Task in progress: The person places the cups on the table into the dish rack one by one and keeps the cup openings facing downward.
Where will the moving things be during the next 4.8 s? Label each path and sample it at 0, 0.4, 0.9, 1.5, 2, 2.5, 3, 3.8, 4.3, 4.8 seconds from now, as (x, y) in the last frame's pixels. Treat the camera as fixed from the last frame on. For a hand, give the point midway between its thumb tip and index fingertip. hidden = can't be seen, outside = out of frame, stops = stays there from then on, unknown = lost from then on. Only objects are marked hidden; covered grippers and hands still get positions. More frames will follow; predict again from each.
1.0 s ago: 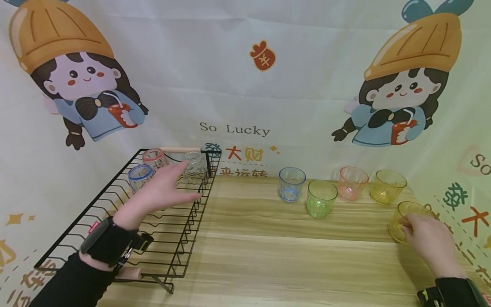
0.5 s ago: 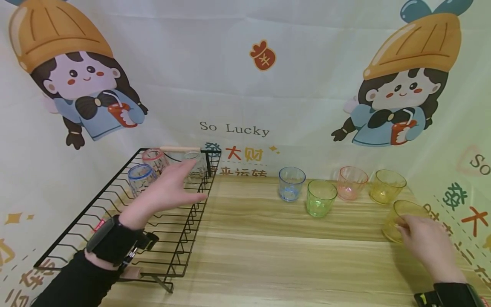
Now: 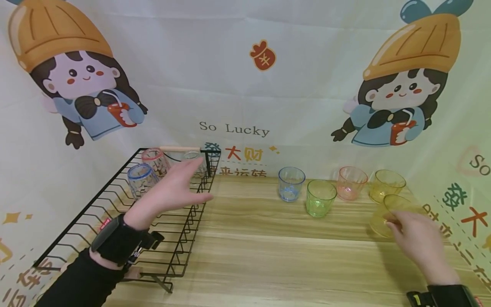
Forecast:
yellow glass cup: (391, 216) (380, 210) (368, 205) (350, 199) (337, 194) (325, 188) (318, 185) (308, 178) (302, 177) (295, 179)
left hand: (205, 173) (209, 172) (213, 171) (219, 171) (226, 174) (233, 176) (238, 174) (247, 172) (251, 172) (256, 174)
right hand: (370, 217) (360, 213) (350, 208) (335, 203) (325, 200) (317, 196) (311, 193) (303, 188) (301, 186) (295, 190)

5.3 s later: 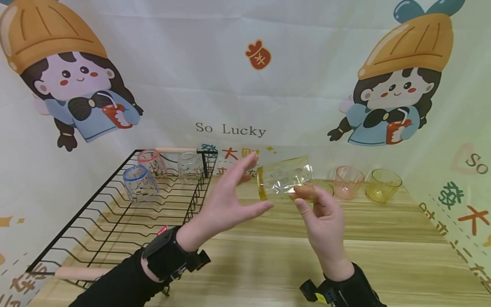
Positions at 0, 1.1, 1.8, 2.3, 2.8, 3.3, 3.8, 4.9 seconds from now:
yellow glass cup: (285, 179) (282, 178) (278, 177) (270, 176) (259, 174) (248, 172) (238, 171) (219, 172)
left hand: (258, 177) (260, 178) (257, 177) (248, 175) (239, 173) (229, 172) (220, 170) (204, 167)
right hand: (286, 192) (282, 192) (286, 188) (288, 189) (290, 189) (292, 191) (294, 193) (302, 198)

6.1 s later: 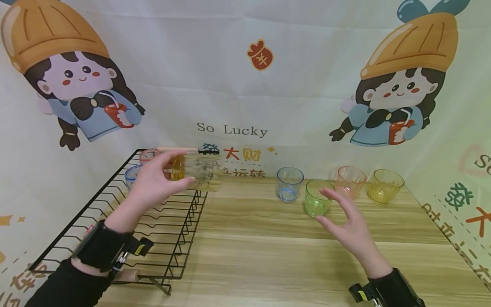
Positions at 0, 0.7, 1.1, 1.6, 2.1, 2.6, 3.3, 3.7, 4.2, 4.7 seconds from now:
yellow glass cup: (196, 171) (183, 168) (178, 169) (175, 174) (173, 180) (177, 184) (182, 185) stops
left hand: (189, 163) (177, 162) (173, 164) (169, 167) (170, 171) (173, 173) (177, 173) (180, 173) (184, 172) (186, 173)
right hand: (308, 200) (313, 201) (315, 203) (317, 203) (317, 204) (317, 203) (318, 197) (320, 194) (320, 193) (323, 188)

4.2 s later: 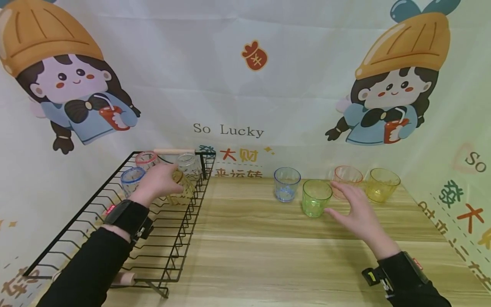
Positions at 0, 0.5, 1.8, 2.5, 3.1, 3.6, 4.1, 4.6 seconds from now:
left hand: (180, 174) (182, 174) (187, 169) (189, 171) (193, 172) (196, 172) (202, 176) (206, 179)
right hand: (317, 193) (319, 188) (320, 189) (317, 190) (313, 191) (311, 192) (307, 194) (303, 195)

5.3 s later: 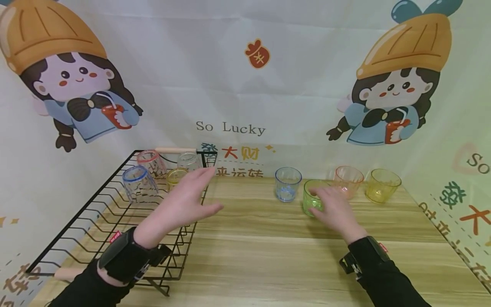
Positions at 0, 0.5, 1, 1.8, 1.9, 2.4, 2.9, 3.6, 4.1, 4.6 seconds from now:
green glass cup: (316, 199) (316, 199) (316, 198) (314, 199) (313, 199) (309, 198) (299, 192) (294, 184) (293, 181) (291, 180)
left hand: (216, 182) (220, 185) (223, 187) (230, 187) (231, 187) (234, 186) (238, 185) (242, 180) (243, 179) (246, 180)
right hand: (299, 196) (299, 197) (301, 196) (302, 197) (302, 197) (300, 196) (295, 193) (292, 189) (294, 187) (296, 188)

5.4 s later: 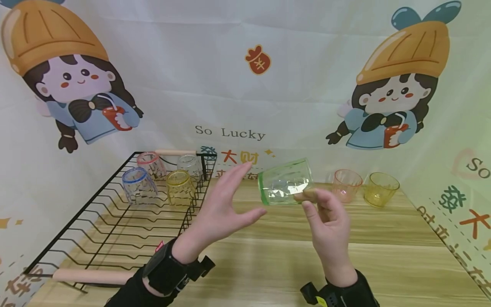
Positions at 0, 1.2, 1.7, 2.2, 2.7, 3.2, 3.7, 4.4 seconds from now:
green glass cup: (285, 182) (283, 184) (280, 184) (277, 184) (272, 183) (264, 182) (255, 181) (244, 177)
left hand: (253, 183) (261, 186) (258, 185) (255, 184) (250, 182) (244, 179) (236, 177) (225, 175)

